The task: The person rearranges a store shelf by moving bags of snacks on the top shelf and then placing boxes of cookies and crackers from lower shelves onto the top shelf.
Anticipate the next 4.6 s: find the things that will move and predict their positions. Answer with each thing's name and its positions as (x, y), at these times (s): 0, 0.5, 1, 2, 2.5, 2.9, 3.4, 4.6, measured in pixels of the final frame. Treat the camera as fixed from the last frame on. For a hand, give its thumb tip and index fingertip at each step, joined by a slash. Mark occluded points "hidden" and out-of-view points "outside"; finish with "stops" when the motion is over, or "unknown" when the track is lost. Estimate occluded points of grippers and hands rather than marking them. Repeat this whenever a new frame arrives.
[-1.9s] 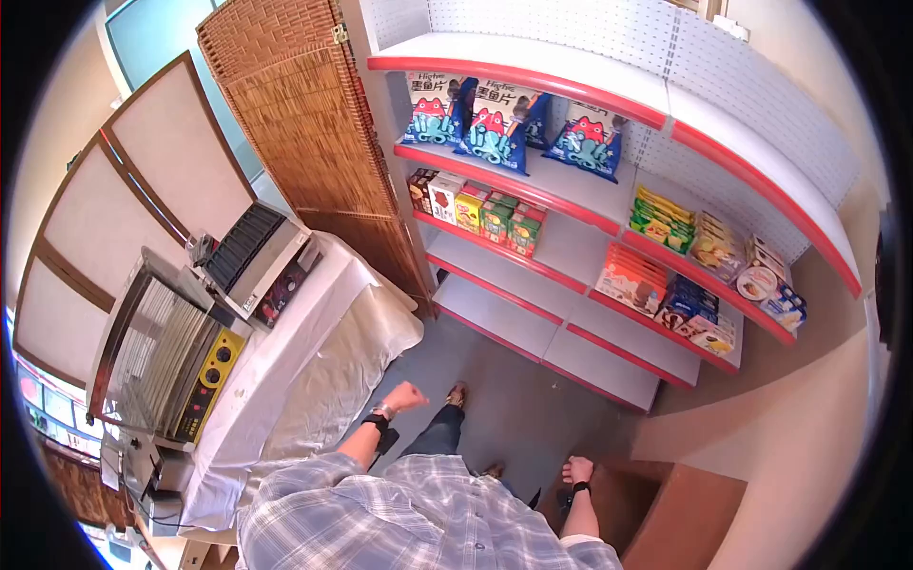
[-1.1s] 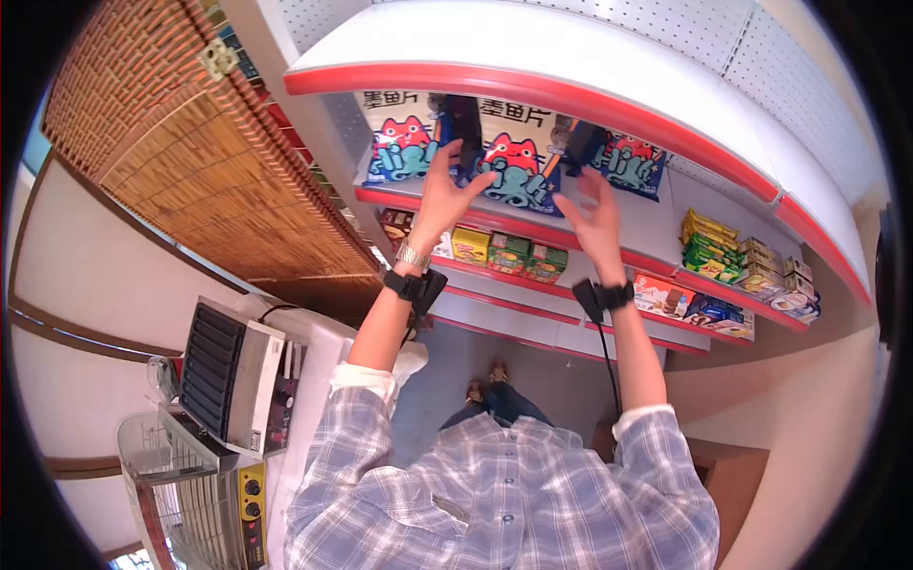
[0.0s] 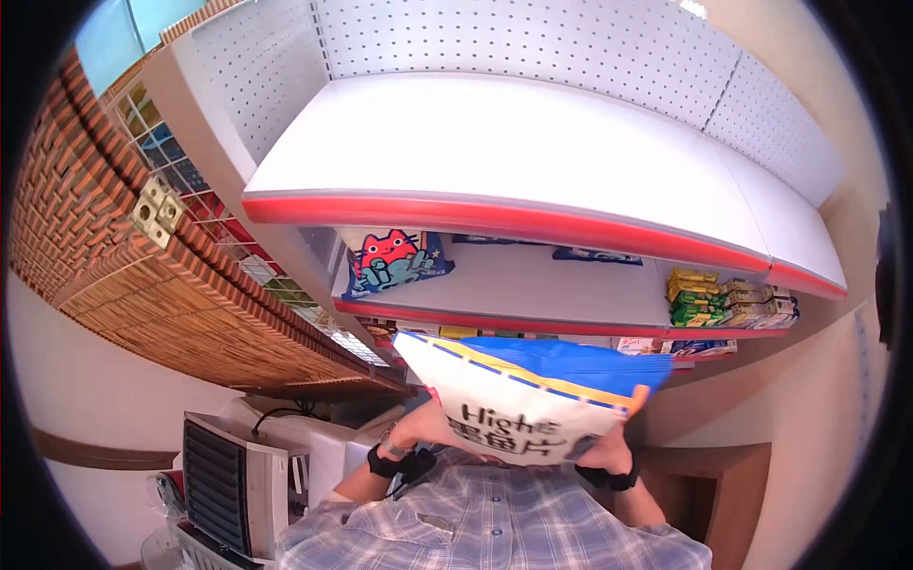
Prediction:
blue and cream snack bag: (525, 403) (472, 17) (353, 38) (271, 134) (271, 134) (271, 134) hidden hidden
blue and cream snack bag: (391, 259) (391, 259) (391, 259) (396, 242) (409, 333) (416, 320) (331, 114) (331, 132)
left hand: (477, 463)/(493, 394) (419, 349)/(452, 332) (380, 408)/(399, 399) (395, 259)/(356, 240) (421, 408)/(381, 349) (423, 456)/(351, 374) (363, 134)/(272, 81) (394, 236)/(339, 217)
right hand: (553, 458)/(564, 398) (542, 67)/(556, 19) (365, 55)/(386, 41) (427, 266)/(435, 230) (448, 388)/(447, 330) (508, 422)/(515, 343) (368, 95)/(374, 80) (402, 245)/(418, 209)

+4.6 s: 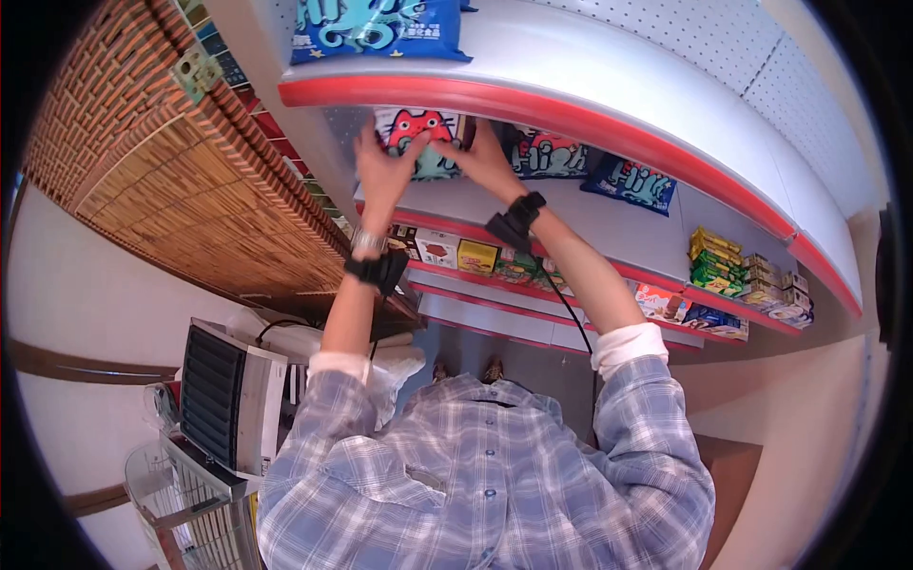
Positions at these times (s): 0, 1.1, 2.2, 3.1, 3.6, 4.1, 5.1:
purple and white snack bag: (421, 142) (461, 242) (459, 267) (463, 267) (454, 257) (437, 261) (454, 265)
blue and cream snack bag: (632, 182) (633, 182) (629, 180) (741, 320) outside outside outside
blue and cream snack bag: (549, 155) (549, 155) (549, 155) (549, 155) (549, 155) (549, 155) (528, 148)
left hand: (425, 138)/(372, 117) (438, 259)/(428, 241) (445, 277)/(432, 254) (441, 275)/(433, 254) (433, 272)/(426, 247) (416, 280)/(408, 253) (430, 271)/(424, 257)
right hand: (432, 145)/(451, 116) (653, 182)/(680, 174) (663, 179)/(663, 178) (784, 380)/(791, 358) (768, 4)/(750, 3) (654, 4)/(647, 16) (535, 139)/(542, 128)

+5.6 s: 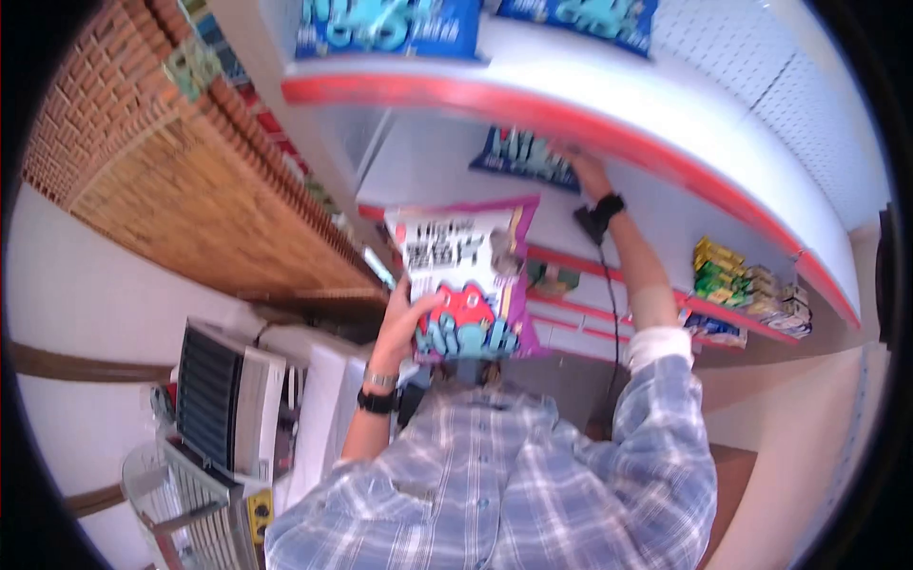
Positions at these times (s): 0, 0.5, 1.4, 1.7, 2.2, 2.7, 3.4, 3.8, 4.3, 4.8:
purple and white snack bag: (464, 282) (466, 281) (477, 309) (484, 249) (484, 256) (458, 269) (516, 287) (582, 297) (815, 289) (783, 94)
blue and cream snack bag: (531, 157) (527, 166) (667, 288) (685, 385) hidden outside outside stops
left hand: (440, 295)/(431, 270) (444, 295)/(438, 272) (441, 315)/(446, 288) (440, 258)/(455, 248) (440, 270)/(457, 259) (419, 292)/(435, 268) (474, 300)/(484, 270) (548, 342)/(542, 263) (613, 347)/(636, 245) (537, 329)/(554, 270)
right hand: (558, 150)/(559, 148) (557, 159)/(558, 152) (665, 335)/(687, 310) (681, 427)/(717, 378) (855, 194)/(851, 169) (671, 34)/(661, 28) (739, 109)/(757, 69) (577, 375)/(653, 295) (810, 387)/(812, 352) (798, 85)/(788, 84)

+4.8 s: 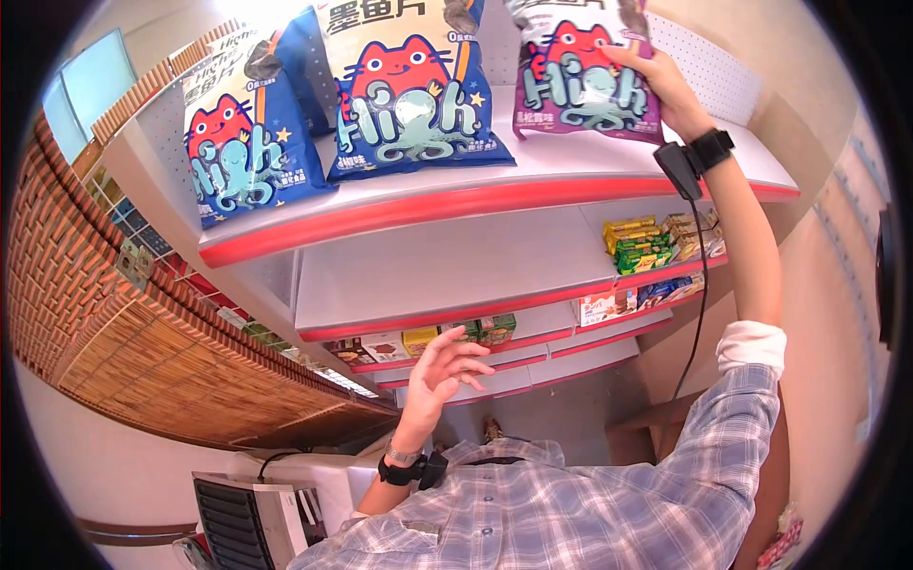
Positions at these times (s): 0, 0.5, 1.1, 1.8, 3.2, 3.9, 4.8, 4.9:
purple and white snack bag: (588, 68) (543, 53) (548, 76) stops
green 3+2 cracker packs: (642, 254) (642, 254) (642, 254) (717, 253) (748, 239) (713, 159) stops
left hand: (456, 378)/(461, 326) (443, 384)/(448, 339) (469, 359)/(480, 341) (659, 275)/(653, 252) (716, 246)/(736, 211) (698, 171)/(694, 138) (708, 169)/(703, 140) (710, 169)/(707, 137)
right hand: (602, 48)/(599, 52) (556, 46)/(559, 50) (710, 221)/(720, 178) (628, 369)/(628, 356) (743, 247)/(750, 215) (721, 162)/(703, 139) (634, 245)/(636, 217) (628, 234)/(624, 208)

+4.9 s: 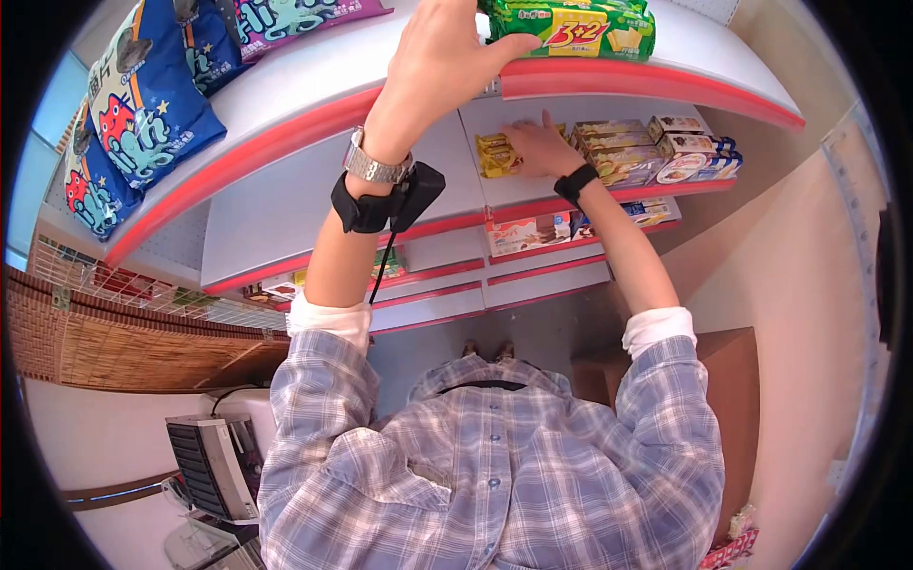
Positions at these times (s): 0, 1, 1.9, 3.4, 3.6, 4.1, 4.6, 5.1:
yellow cracker packs: (514, 152) outside outside outside stops
left hand: (531, 34)/outside (527, 47)/outside (531, 56)/outside (539, 51)/outside (536, 49)/outside (552, 64)/outside (609, 170)/(599, 110) (595, 182)/(595, 130)
right hand: (514, 149)/(501, 116) outside outside outside outside (731, 79)/(724, 56) (586, 261)/(582, 259) (672, 251)/(670, 245)

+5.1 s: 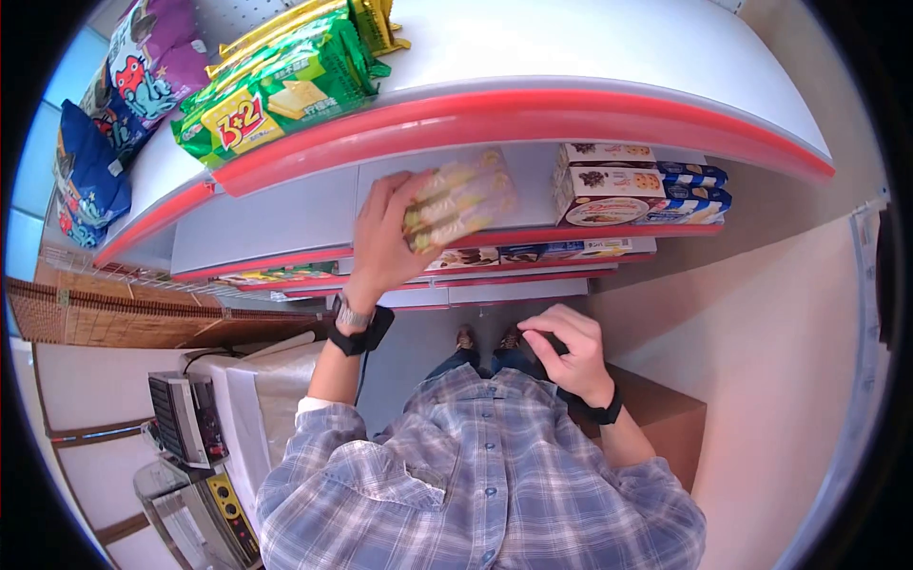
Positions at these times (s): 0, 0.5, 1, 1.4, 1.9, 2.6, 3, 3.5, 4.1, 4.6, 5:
purple-grey C2 cookie boxes: (459, 199) (434, 356) outside outside outside outside outside (516, 8) stops
white cookie boxes: (609, 185) (609, 185) (609, 185) (609, 185) (609, 185) (609, 185) (609, 185) (609, 185) (599, 185) (580, 319) hidden
left hand: (439, 235)/(426, 175) (450, 401)/(368, 320) (113, 180)/(106, 131) (165, 90)/(215, 69) (159, 102)/(207, 68) (182, 93)/(196, 65) (174, 98)/(194, 67) (127, 332)/(63, 278) (483, 337)/(485, 318) (462, 315)/(465, 301) (475, 319)/(478, 303)
right hand: (526, 337)/(526, 328) (496, 359)/(417, 275) outside outside outside (523, 20)/outside (467, 17)/outside unknown

